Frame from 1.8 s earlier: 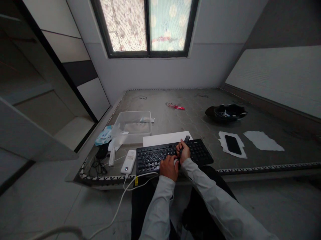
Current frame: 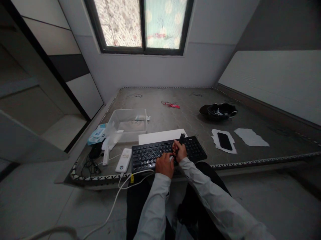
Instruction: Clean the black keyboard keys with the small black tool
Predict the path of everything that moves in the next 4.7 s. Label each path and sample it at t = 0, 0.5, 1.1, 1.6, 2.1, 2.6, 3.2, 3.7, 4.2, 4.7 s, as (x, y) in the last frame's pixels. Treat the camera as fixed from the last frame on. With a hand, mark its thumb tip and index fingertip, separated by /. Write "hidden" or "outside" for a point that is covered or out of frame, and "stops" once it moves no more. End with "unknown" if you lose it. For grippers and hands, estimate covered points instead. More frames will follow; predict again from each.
small black cleaning tool: (179, 145) (180, 144) (179, 141) (178, 147) (182, 144) (183, 143) (181, 143) (181, 142) (186, 145) (198, 146)
right hand: (175, 140)/(177, 148) (176, 139)/(177, 148) (175, 137)/(174, 146) (173, 145)/(174, 149) (177, 141)/(178, 145) (178, 140)/(180, 145) (178, 138)/(177, 147) (178, 137)/(177, 146) (186, 137)/(184, 145) (202, 136)/(198, 145)

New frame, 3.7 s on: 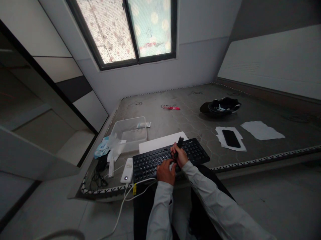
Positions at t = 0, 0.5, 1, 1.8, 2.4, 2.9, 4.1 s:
small black cleaning tool: (178, 148) (183, 150) (196, 150) (188, 151) (184, 152) (182, 153) (181, 151)
right hand: (175, 143)/(175, 152) (182, 142)/(182, 151) (199, 139)/(196, 149) (189, 142)/(186, 152) (182, 143)/(181, 153) (181, 143)/(180, 154) (179, 144)/(178, 153)

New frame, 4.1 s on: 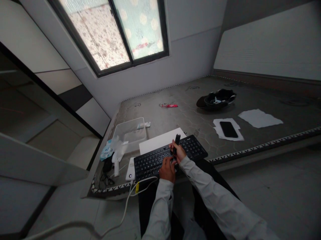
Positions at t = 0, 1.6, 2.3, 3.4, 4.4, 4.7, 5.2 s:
left hand: (173, 162)/(173, 158) (172, 161)/(170, 157) (176, 162)/(175, 158) (174, 161)/(173, 158) (171, 154)/(170, 147) (172, 156)/(170, 149) (173, 153)/(170, 151)
right hand: (173, 140)/(173, 148) (174, 140)/(174, 149) (176, 143)/(176, 149) (175, 141)/(175, 149) (172, 143)/(169, 148) (171, 147)/(168, 150) (177, 160)/(174, 156)

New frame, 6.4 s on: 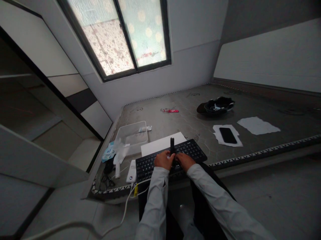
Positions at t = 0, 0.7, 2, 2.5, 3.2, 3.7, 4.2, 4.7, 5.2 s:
small black cleaning tool: (173, 149) (173, 149) (173, 151) (172, 151) (171, 154) (178, 154) (182, 152) (181, 150) (174, 152)
small white wipe: hidden hidden (169, 159) (168, 161) (165, 168) (172, 172) (170, 173) (167, 173) hidden
left hand: (174, 155)/(170, 153) (174, 154)/(171, 152) (173, 156)/(171, 154) (172, 158)/(170, 155) (166, 162)/(167, 159) (174, 165)/(171, 158) (172, 165)/(173, 164) (170, 168)/(170, 166) (173, 169)/(168, 164)
right hand: (177, 160)/(175, 161) (178, 161)/(178, 162) (176, 163)/(174, 159) (175, 161)/(171, 160) (171, 163)/(168, 161) (177, 152)/(174, 155) (178, 154)/(176, 153) (179, 149)/(178, 149) (173, 149)/(175, 153)

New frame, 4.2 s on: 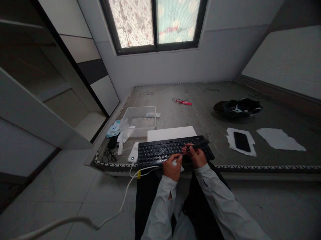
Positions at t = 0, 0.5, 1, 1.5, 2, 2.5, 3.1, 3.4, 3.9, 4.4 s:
small black cleaning tool: (194, 147) (194, 145) (185, 145) (175, 142) (173, 143) (173, 144) (171, 148) (176, 152) (181, 145) (176, 142)
left hand: (181, 157)/(182, 156) (176, 159)/(177, 157) (179, 160)/(174, 154) (178, 160)/(173, 155) (178, 161)/(174, 158) (178, 162)/(174, 161) (175, 161)/(171, 161) (175, 161)/(172, 161) (177, 161)/(172, 161) (177, 162)/(172, 161)
right hand: (190, 147)/(187, 146) (193, 142)/(191, 143) (186, 141)/(187, 146) (173, 140)/(174, 143) (169, 142)/(172, 145) (170, 144)/(172, 148) (168, 150)/(170, 153) (171, 149)/(176, 156) (180, 139)/(181, 147) (174, 139)/(176, 146)

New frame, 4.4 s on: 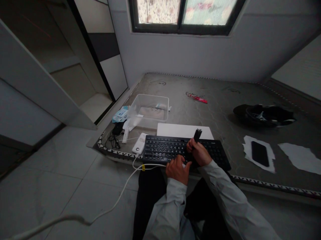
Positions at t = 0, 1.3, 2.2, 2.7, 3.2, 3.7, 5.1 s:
small black cleaning tool: (194, 143) (188, 144) (188, 144) (187, 146) (184, 151) (190, 148) (193, 143)
left hand: (189, 163)/(183, 162) (189, 164)/(184, 162) (188, 164)/(183, 162) (187, 162)/(182, 161) (180, 166)/(179, 158) (186, 164)/(183, 160) (190, 163)/(183, 161)
right hand: (192, 139)/(192, 146) (185, 142)/(185, 147) (186, 144)/(186, 149) (184, 148)/(183, 150) (178, 149)/(185, 157) (184, 144)/(187, 153) (191, 138)/(191, 148)

